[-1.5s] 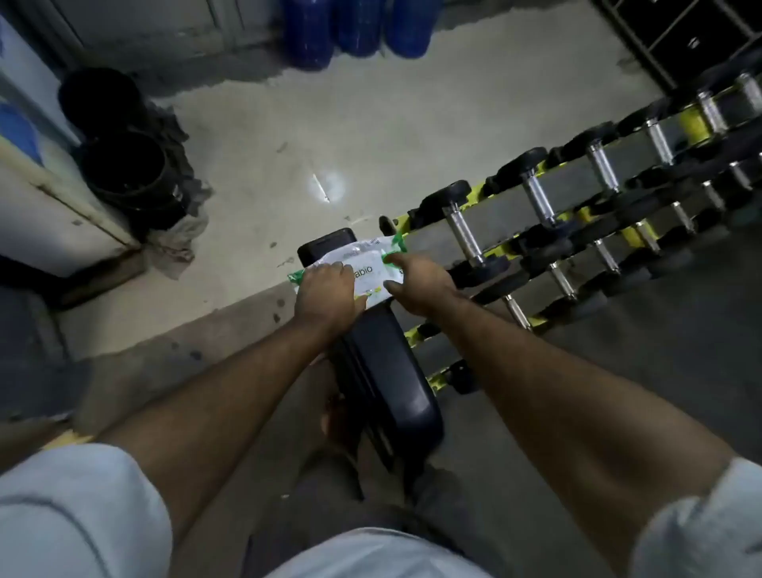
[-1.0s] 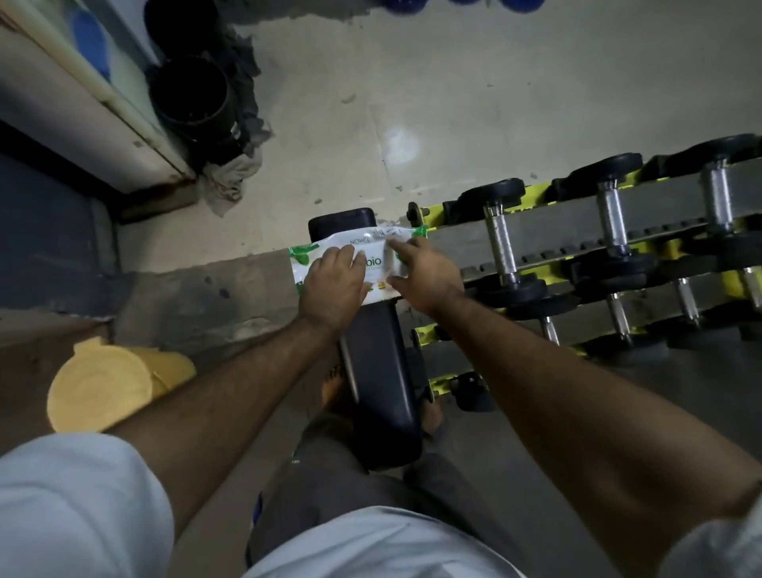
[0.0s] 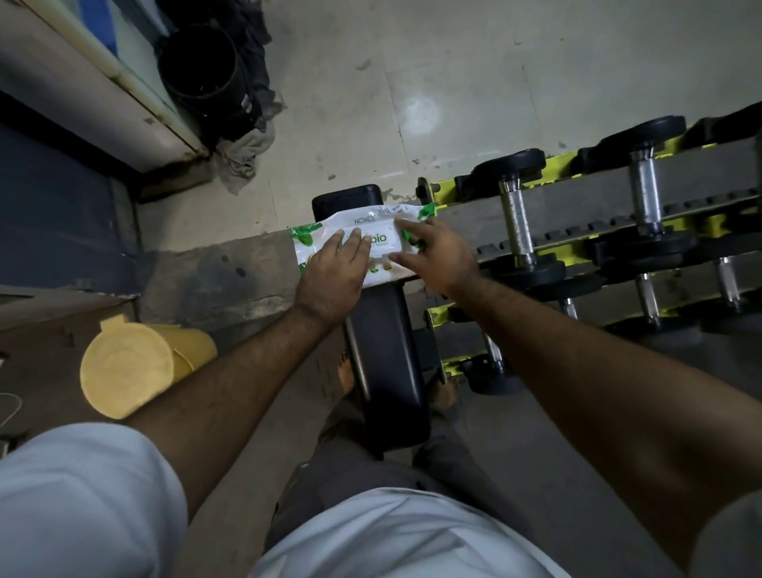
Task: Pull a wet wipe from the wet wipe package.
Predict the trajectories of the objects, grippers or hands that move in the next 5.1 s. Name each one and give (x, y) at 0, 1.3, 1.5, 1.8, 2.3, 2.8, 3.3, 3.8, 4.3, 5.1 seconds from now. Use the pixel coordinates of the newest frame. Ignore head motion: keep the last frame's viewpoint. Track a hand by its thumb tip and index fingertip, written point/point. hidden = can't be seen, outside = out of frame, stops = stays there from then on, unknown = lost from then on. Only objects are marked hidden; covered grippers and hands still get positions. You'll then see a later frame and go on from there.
white and green wet wipe package: (363, 245) (366, 243) (365, 244) (365, 245) (366, 245) (366, 245) (365, 245) (358, 261) (365, 248) (365, 248)
white wet wipe: hidden hidden hidden hidden hidden hidden (360, 245) (351, 243) (390, 262) (429, 306)
left hand: (354, 267)/(358, 239) (360, 245)/(361, 259) (359, 242)/(358, 252) (371, 245)/(370, 252) (370, 242)/(369, 251) (371, 247)/(371, 251) (348, 249)/(351, 252) (313, 222)/(319, 226) (367, 249)/(374, 241) (424, 320)/(414, 290)
right hand: (393, 255)/(401, 215) (391, 255)/(387, 229) (388, 257)/(385, 234) (386, 255)/(382, 233) (389, 256)/(387, 235) (392, 257)/(386, 232) (392, 259)/(383, 231) (357, 271)/(364, 235) (416, 231)/(400, 235) (456, 303)/(450, 300)

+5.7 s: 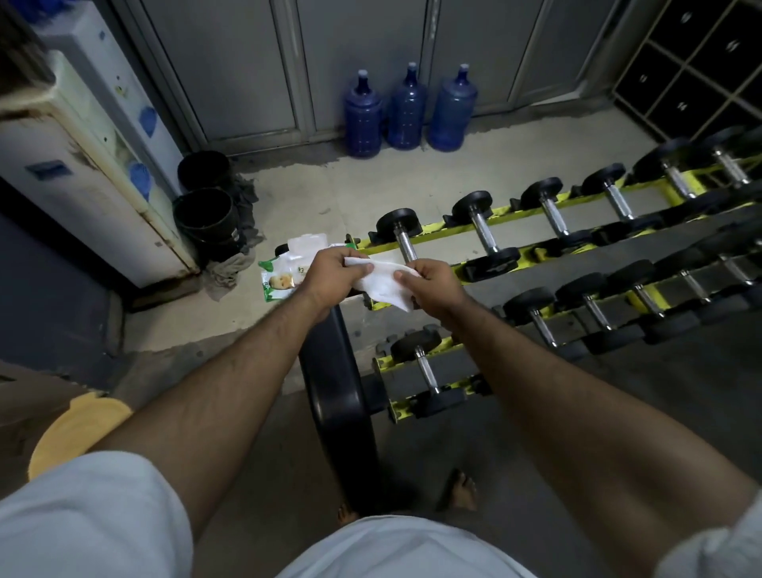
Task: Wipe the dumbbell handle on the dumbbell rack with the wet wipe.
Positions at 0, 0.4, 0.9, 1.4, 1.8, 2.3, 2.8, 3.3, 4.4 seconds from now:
white wet wipe: (383, 282) (466, 276) (503, 267) (470, 241) (462, 232) (461, 233) (449, 232) (443, 244) (405, 237)
left hand: (368, 269)/(368, 265) (443, 260)/(447, 266) (487, 275)/(491, 260) (459, 232)/(456, 231) (450, 230)/(446, 220) (462, 233)/(451, 220) (444, 232)/(441, 231) (433, 251)/(432, 238) (441, 264)/(425, 270)
right hand: (397, 274)/(398, 282) (472, 272)/(478, 269) (508, 249)/(514, 254) (472, 229)/(469, 232) (460, 210)/(448, 228) (464, 225)/(448, 218) (453, 234)/(445, 232) (445, 234)/(439, 242) (413, 236)/(403, 236)

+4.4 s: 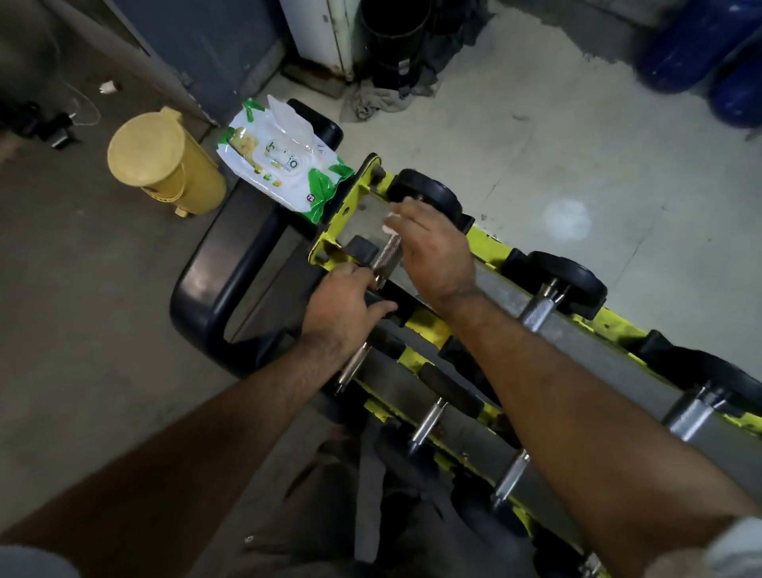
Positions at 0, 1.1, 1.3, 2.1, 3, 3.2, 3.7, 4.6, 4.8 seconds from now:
white wet wipe: (391, 225) (382, 234) (388, 223) (400, 222) (389, 234) (375, 256) (401, 221) (393, 233) (408, 215)
left hand: (395, 303)/(374, 288) (382, 298)/(361, 281) (380, 297)/(359, 280) (377, 302)/(362, 272) (379, 300)/(359, 276) (381, 301)/(361, 278) stops
right hand: (402, 234)/(393, 222) (405, 262)/(386, 231) (393, 261)/(389, 224) (418, 246)/(401, 214) (416, 260)/(391, 230) (397, 292)/(374, 263) (417, 257)/(402, 220) (405, 264)/(390, 236) (421, 249)/(406, 221)

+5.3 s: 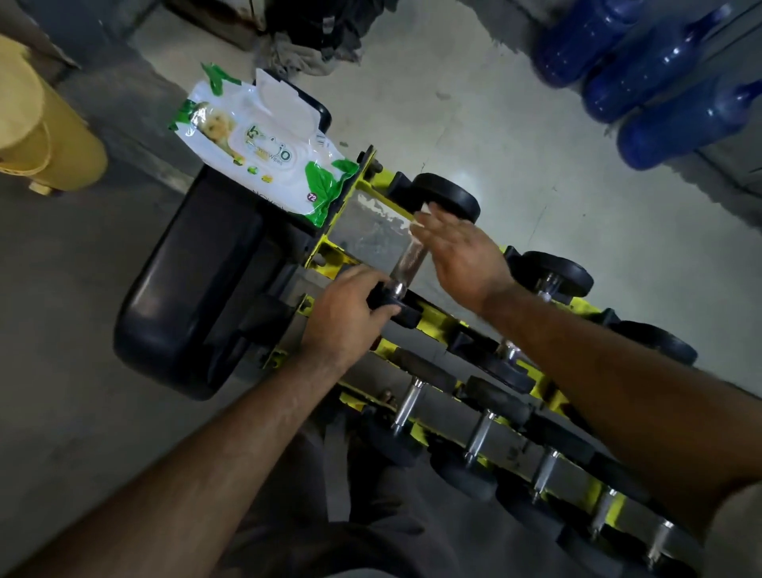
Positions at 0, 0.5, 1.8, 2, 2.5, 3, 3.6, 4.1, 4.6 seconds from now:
white wet wipe: (420, 219) (405, 250) (428, 215) (429, 215) (405, 258) (403, 246) (417, 230) (402, 252) (428, 273)
left hand: (397, 306)/(389, 285) (408, 308)/(392, 291) (407, 309)/(394, 291) (408, 308)/(395, 291) (400, 306)/(386, 289) (401, 307)/(387, 291) (405, 310)/(393, 294) (395, 306)/(383, 290) (369, 317)/(377, 283)
right hand: (443, 247)/(418, 222) (429, 278)/(402, 261) (434, 256)/(419, 220) (441, 254)/(425, 216) (431, 291)/(401, 261) (427, 285)/(398, 251) (431, 267)/(412, 240) (417, 272)/(396, 264) (441, 271)/(437, 257)

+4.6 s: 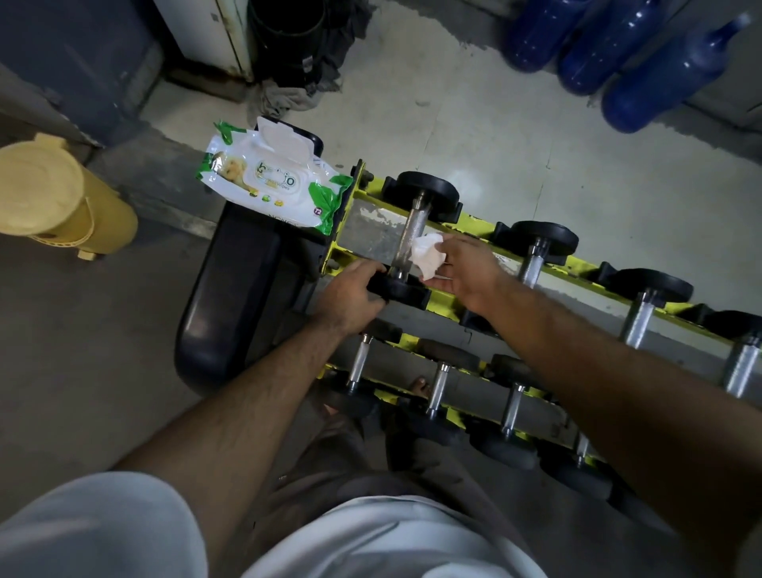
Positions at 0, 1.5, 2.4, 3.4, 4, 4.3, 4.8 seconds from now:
white wet wipe: (426, 255) (427, 213) (412, 211) (400, 243) (402, 243) (405, 234) (410, 230)
left hand: (383, 302)/(384, 273) (417, 295)/(407, 279) (416, 299)/(402, 282) (411, 291)/(397, 273) (412, 291)/(402, 279) (414, 291)/(401, 279) (421, 295)/(401, 279)
right hand: (437, 251)/(431, 240) (443, 227)/(427, 212) (427, 244)/(408, 218) (422, 271)/(400, 248) (425, 267)/(402, 245) (429, 257)/(407, 235) (416, 249)/(410, 233)

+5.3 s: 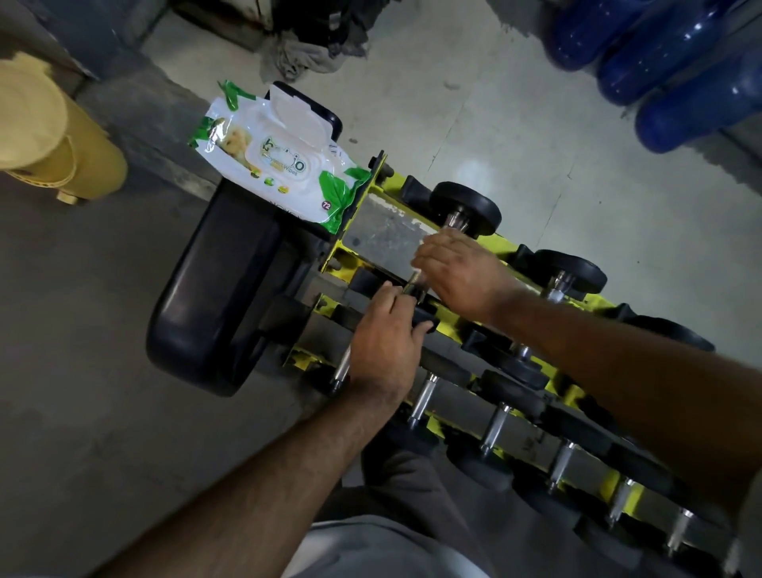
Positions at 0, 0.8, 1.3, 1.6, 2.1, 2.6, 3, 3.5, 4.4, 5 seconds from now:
white wet wipe: (423, 247) (413, 267) (428, 242) (436, 229) (430, 221) (410, 274) (465, 295) (555, 345) (551, 299) (547, 290)
left hand: (429, 326)/(412, 305) (428, 323)/(411, 302) (423, 319)/(407, 300) (413, 314)/(405, 291) (422, 317)/(411, 300) (424, 320)/(413, 305) (454, 330)/(441, 309) (539, 381)/(525, 355) (548, 379)/(529, 364) (546, 376)/(527, 361)
right hand: (432, 274)/(420, 260) (435, 302)/(406, 281) (452, 277)/(426, 244) (460, 268)/(435, 234) (451, 257)/(429, 226) (432, 309)/(408, 293) (479, 304)/(460, 295) (566, 345)/(558, 332) (563, 316)/(550, 302) (558, 316)/(550, 289)

